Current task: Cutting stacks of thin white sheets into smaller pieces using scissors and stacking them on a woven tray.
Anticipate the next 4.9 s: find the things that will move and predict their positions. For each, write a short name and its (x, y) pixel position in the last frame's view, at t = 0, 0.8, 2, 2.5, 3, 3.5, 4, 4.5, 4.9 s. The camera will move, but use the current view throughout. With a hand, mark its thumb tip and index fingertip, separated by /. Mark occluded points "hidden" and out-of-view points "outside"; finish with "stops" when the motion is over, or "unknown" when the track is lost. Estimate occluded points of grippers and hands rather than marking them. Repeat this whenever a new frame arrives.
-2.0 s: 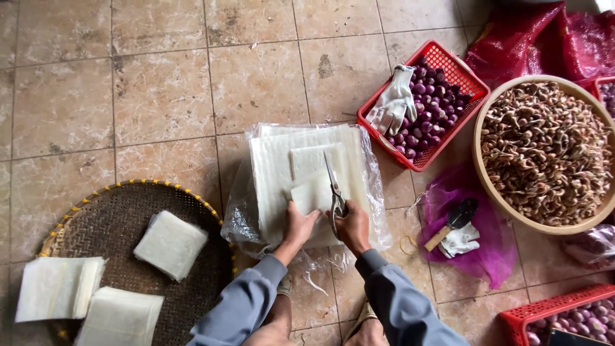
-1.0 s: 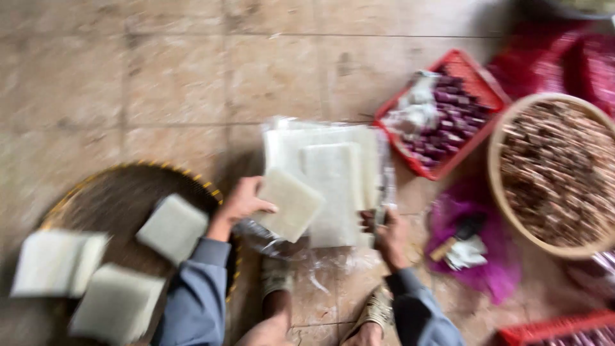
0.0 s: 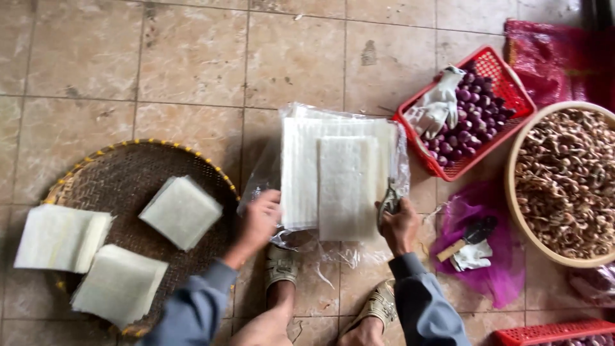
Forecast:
metal scissors: (391, 192) (402, 197) (336, 246) (336, 243) (337, 244) (333, 238) (328, 225) (324, 213) (389, 209)
rectangular stack of white sheets: (348, 188) (358, 194) (310, 192) (315, 191) (317, 190) (316, 198) (314, 204) (303, 210) (332, 204)
left hand: (279, 210)/(282, 197) (299, 203)/(298, 200) (278, 204)/(277, 200) (282, 205)/(281, 200) (284, 204)/(282, 198) (287, 210)/(285, 203) (287, 211)/(282, 205) (284, 214)/(278, 207) (330, 205)/(316, 197)
right hand: (375, 205)/(389, 209) (366, 206)/(381, 210) (333, 263)/(327, 255) (335, 260)/(338, 262) (333, 259)/(335, 266) (327, 252)/(327, 261) (324, 228)/(328, 256) (322, 216)/(329, 251) (369, 205)/(380, 217)

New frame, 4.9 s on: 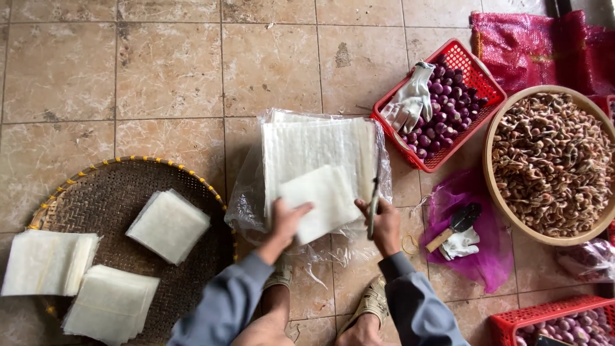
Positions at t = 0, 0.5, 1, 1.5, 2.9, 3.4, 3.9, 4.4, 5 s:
metal scissors: (373, 204) (348, 183) (350, 194) (355, 183) (369, 173) (383, 239) (329, 251) (329, 252) (327, 244)
rectangular stack of white sheets: (315, 203) (322, 198) (320, 201) (159, 230) (169, 222) stops
stack of thin white sheets: hidden hidden hidden (324, 176) (326, 175) (297, 160) (307, 167) (313, 169) (316, 174)
left hand: (315, 205)/(301, 198) (317, 208)/(287, 193) (315, 212)/(307, 207) (156, 246)/(145, 245) (303, 191)/(281, 175) (262, 191)/(255, 177) (268, 201)/(260, 182) (274, 200)/(268, 184) (277, 202)/(273, 187)
right hand: (354, 202)/(365, 212) (345, 202)/(357, 201) (344, 204)/(355, 204) (344, 206)/(364, 207) (367, 192)/(375, 192) (375, 255)/(371, 253) (324, 269)/(320, 258) (323, 269)/(323, 276) (321, 256)/(323, 267)

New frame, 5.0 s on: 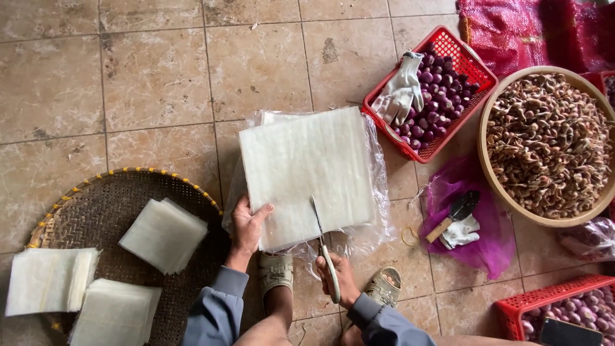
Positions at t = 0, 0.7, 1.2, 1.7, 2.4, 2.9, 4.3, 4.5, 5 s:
metal scissors: (323, 246) (321, 234) (319, 221) (317, 206) (318, 191) (317, 176) (359, 249) (341, 260) (322, 242)
stack of thin white sheets: (307, 178) (305, 188) (306, 192) (305, 194) (294, 198) (283, 201) (286, 186) (290, 188) (295, 193)
left hand: (269, 209)/(264, 194) (273, 213)/(268, 197) (277, 211)/(266, 199) (276, 214)/(266, 201) (279, 215)/(270, 203) (277, 215)/(269, 204) (257, 214)/(253, 211) (260, 213)/(255, 211) (263, 220)/(259, 209)
right hand: (317, 259)/(320, 270) (315, 242)/(319, 258) (317, 221)/(319, 248) (314, 207)/(316, 237) (315, 192)/(316, 230) (314, 175)/(313, 211) (354, 267)/(352, 261) (340, 281)/(335, 272) (321, 259)/(322, 259)

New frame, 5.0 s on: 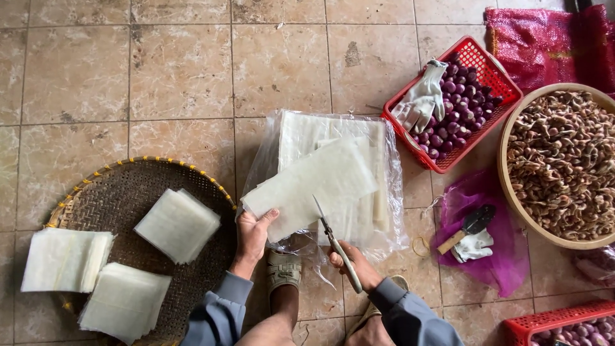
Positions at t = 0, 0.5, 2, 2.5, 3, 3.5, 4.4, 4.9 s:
metal scissors: (332, 240) (331, 240) (318, 213) (315, 212) (335, 276) (341, 274) stops
stack of thin white sheets: (308, 189) (309, 190) (303, 206) (277, 213) (291, 193) (319, 191) (322, 190) (329, 192)
small square piece of white sheets: hidden hidden hidden (379, 160) (379, 160) (379, 160) (383, 144) (368, 204)
left hand: (275, 214)/(272, 203) (277, 212)/(274, 203) (279, 220)/(274, 212) (275, 219)/(270, 211) (283, 204)/(279, 198) (316, 200)/(310, 191) (320, 197)/(310, 194) (316, 191)/(307, 187)
right hand: (330, 257)/(330, 257) (328, 256)/(326, 262) (318, 213)/(318, 242) (313, 214)/(324, 244) (330, 293)/(349, 292) (356, 234)/(361, 237) (366, 149)/(371, 148) (365, 188)/(370, 190)

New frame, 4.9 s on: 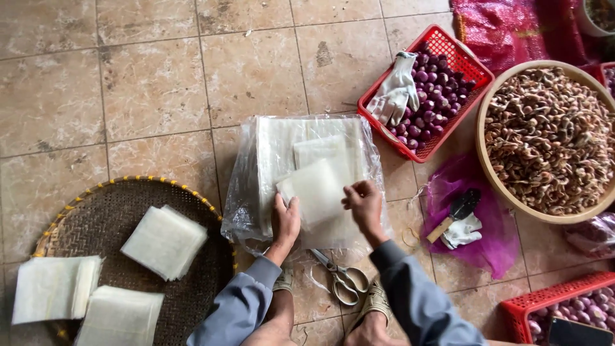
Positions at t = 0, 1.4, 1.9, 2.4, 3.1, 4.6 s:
stack of thin white sheets: (312, 195) (164, 251) (158, 250) stops
rectangular stack of white sheets: (324, 187) (324, 187) (324, 187) (322, 198) (294, 210) (277, 221)
left hand: (298, 196)/(289, 193) (169, 267)/(151, 265) (156, 271)/(113, 283) (309, 241)/(296, 221) (261, 239)/(254, 241) (252, 244)/(246, 241)
right hand: (347, 187)/(353, 189) (339, 203)/(348, 194) (334, 201)/(353, 181) (331, 203)/(351, 186) (304, 227)/(301, 227) (358, 302)/(355, 296)

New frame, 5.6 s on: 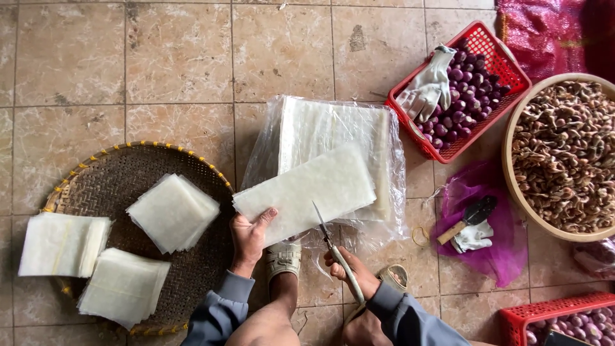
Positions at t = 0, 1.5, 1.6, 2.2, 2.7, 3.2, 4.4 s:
metal scissors: (332, 248) (326, 239) (325, 233) (319, 216) (317, 204) (337, 269) (333, 273)
rectangular stack of white sheets: (305, 194) (302, 194) (306, 198) (304, 196) (298, 195) (323, 193) (327, 195)
left hand: (274, 213)/(272, 213) (277, 211)/(270, 207) (279, 214)/(273, 207) (280, 208)/(271, 204) (276, 205)/(267, 200) (321, 198)/(310, 194) (321, 204)/(308, 196)
right hand: (331, 268)/(325, 258) (322, 254)/(322, 260) (322, 239)/(319, 252) (314, 217)/(312, 239) (315, 205)/(322, 239) (340, 286)/(351, 284) (339, 208)/(353, 188)

